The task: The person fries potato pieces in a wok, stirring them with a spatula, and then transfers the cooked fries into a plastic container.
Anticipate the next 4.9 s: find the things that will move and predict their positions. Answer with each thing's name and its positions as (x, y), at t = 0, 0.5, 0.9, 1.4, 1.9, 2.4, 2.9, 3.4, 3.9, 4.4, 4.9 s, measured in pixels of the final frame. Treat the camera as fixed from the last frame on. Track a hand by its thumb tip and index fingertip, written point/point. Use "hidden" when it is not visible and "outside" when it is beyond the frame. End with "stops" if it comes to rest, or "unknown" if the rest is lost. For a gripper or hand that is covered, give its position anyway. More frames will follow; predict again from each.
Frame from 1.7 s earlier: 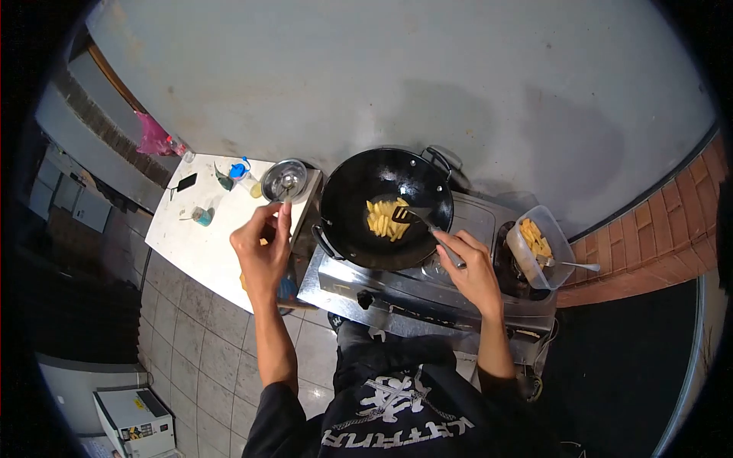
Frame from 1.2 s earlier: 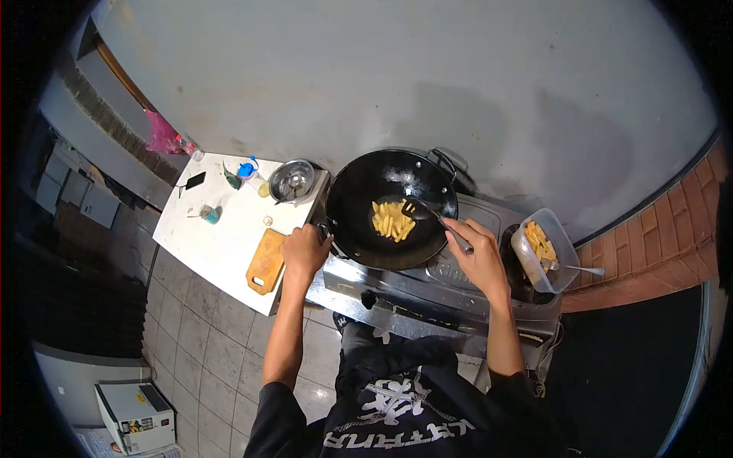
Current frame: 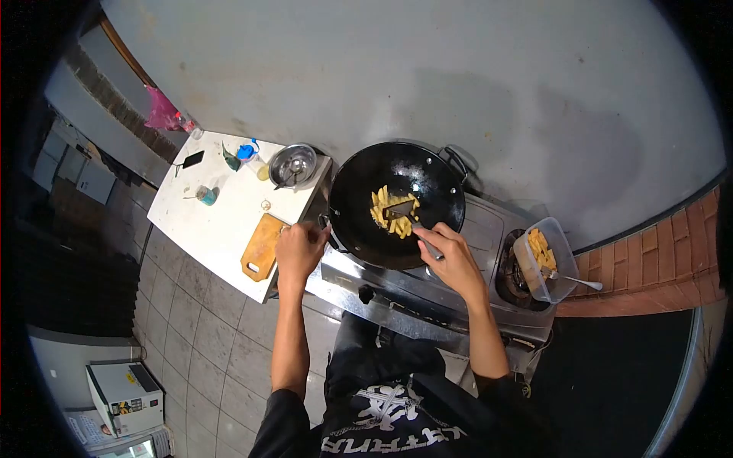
slotted spatula with grey handle: (412, 222) (429, 208) (406, 220) (416, 213) (404, 212) (395, 201) (437, 229) (412, 226) (405, 232) (411, 221) (406, 220)
pile of pale yellow potato strips: (394, 213) (379, 205) (376, 203) (381, 209) (386, 215) (386, 210) (389, 211) (386, 204) stops
left hand: (329, 229)/(314, 241) (329, 231)/(313, 238) (333, 232)/(319, 233) (334, 239)/(323, 236) (333, 243)/(327, 235) (334, 244)/(326, 233) (333, 246)/(324, 233) (332, 245)/(320, 233) (334, 243)/(321, 234) (334, 229)/(322, 230) (334, 240)/(324, 232)
right hand: (419, 244)/(416, 228) (435, 236)/(435, 218) (413, 243)/(413, 227) (422, 235)/(422, 219) (405, 232)/(405, 214) (399, 226)/(399, 208) (437, 263)/(437, 242) (411, 252)/(411, 234) (408, 260)/(409, 242) (406, 246)/(409, 230) (410, 245)/(410, 228)

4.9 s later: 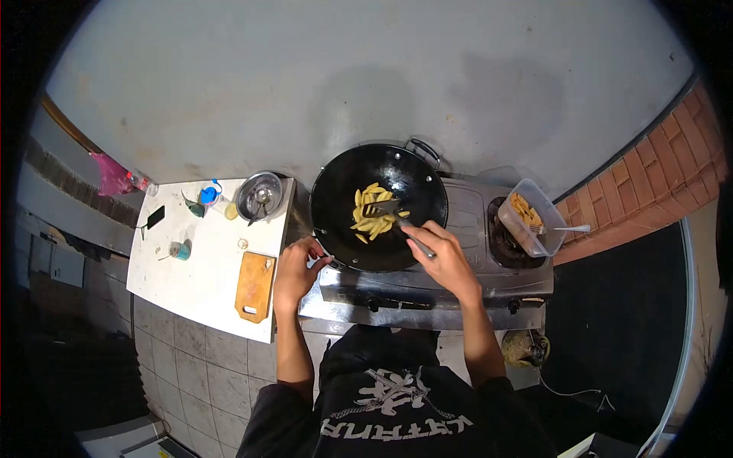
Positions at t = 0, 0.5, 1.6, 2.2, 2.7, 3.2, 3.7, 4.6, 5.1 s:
slotted spatula with grey handle: (400, 220) (382, 239) (396, 235) (388, 236) (388, 235) (388, 190) (387, 207) (384, 199) (393, 190)
right hand: (410, 243)/(405, 226) (391, 269)/(386, 254) (403, 250)/(403, 234) (394, 252)/(393, 237) (393, 247)/(393, 234) (391, 204)/(391, 191) (394, 224)/(393, 210) (388, 209)/(387, 197) (400, 206)/(399, 193)

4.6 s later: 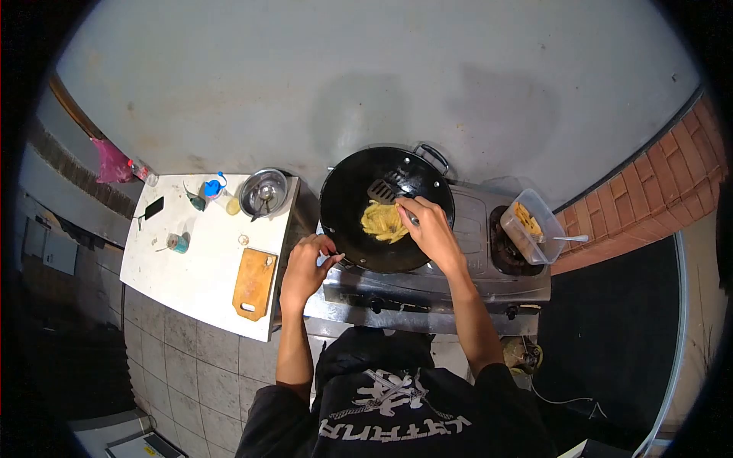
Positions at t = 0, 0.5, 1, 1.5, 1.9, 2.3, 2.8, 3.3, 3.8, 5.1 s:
slotted spatula with grey handle: (396, 200) (405, 192) (409, 193) (435, 199) (433, 213) (428, 217) (432, 215) (426, 222) (432, 215) (417, 206)
right hand: (400, 210)/(400, 199) (412, 208)/(411, 195) (416, 207)/(415, 196) (438, 212)/(439, 199) (436, 221)/(437, 215) (435, 221)/(435, 217) (438, 220)/(437, 218) (433, 229)/(433, 225) (441, 222)/(440, 220) (426, 217)/(424, 210)

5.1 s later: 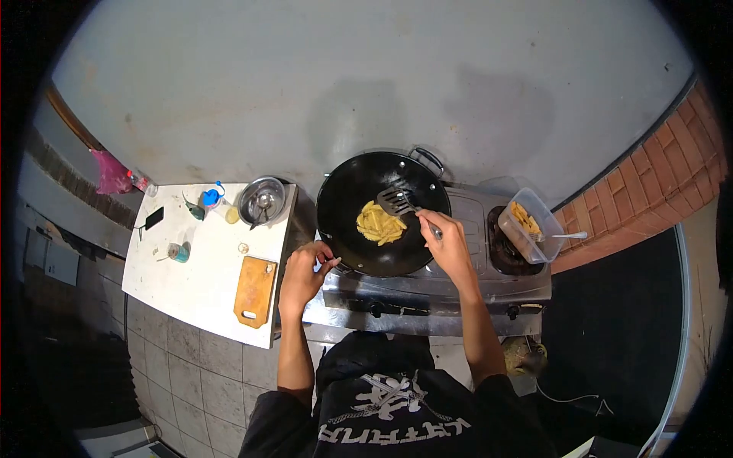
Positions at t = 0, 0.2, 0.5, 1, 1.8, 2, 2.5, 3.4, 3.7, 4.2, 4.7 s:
slotted spatula with grey handle: (412, 210) (415, 203) (422, 209) (418, 214) (425, 197) (421, 199) (420, 199) (421, 200) (408, 201) stops
right hand: (421, 220)/(420, 213) (427, 220)/(425, 213) (435, 220)/(431, 214) (432, 226)/(428, 221) (434, 207)/(433, 202) (429, 206)/(428, 201) (428, 207)/(427, 202) (428, 207)/(426, 204) (415, 210)/(414, 204) stops

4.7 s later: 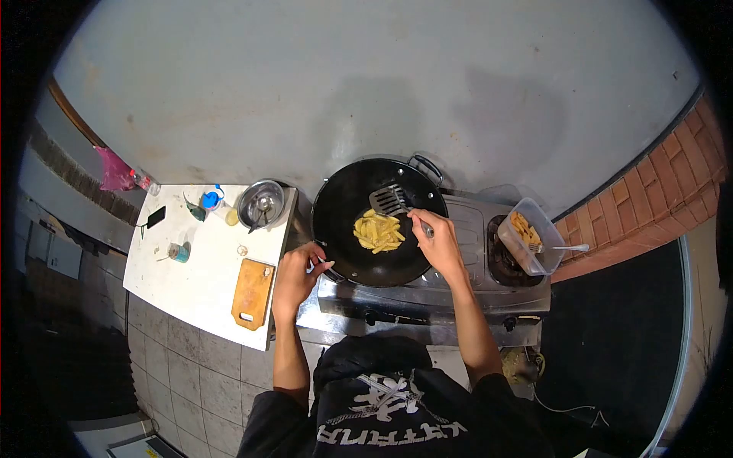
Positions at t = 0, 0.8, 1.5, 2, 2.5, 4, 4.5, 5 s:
slotted spatula with grey handle: (407, 211) (405, 209) (389, 205) (387, 208) (394, 206) (403, 234) (416, 229) (424, 218)
right hand: (414, 220)/(412, 213) (411, 217)/(409, 209) (398, 214)/(397, 206) (397, 217)/(395, 210) (403, 214)/(401, 208) (411, 242)/(409, 233) (425, 210)/(425, 222) (434, 208)/(431, 216)

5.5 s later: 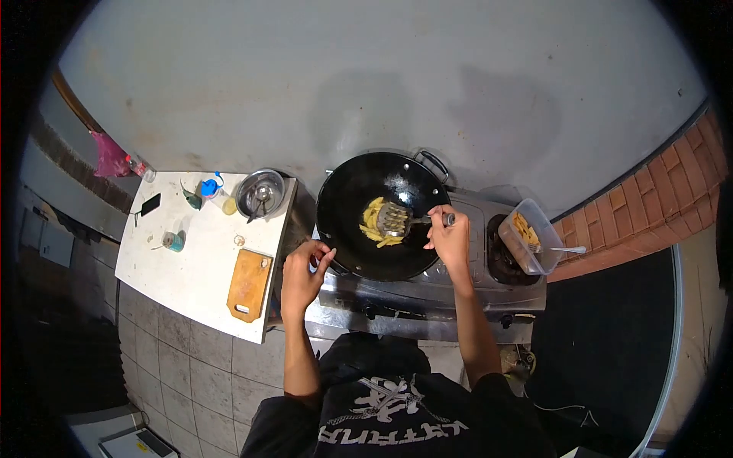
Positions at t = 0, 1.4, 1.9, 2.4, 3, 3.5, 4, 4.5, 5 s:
slotted spatula with grey handle: (416, 221) (428, 209) (414, 213) (412, 211) (410, 217) (411, 218) (417, 217) (417, 226) (435, 219)
right hand: (433, 208)/(426, 217) (435, 204)/(433, 209) (418, 220)/(418, 214) (416, 221)/(415, 215) (415, 226)/(414, 218) (416, 229)/(415, 222) (424, 228)/(424, 221) (423, 234)/(422, 231) (437, 229)/(439, 222)

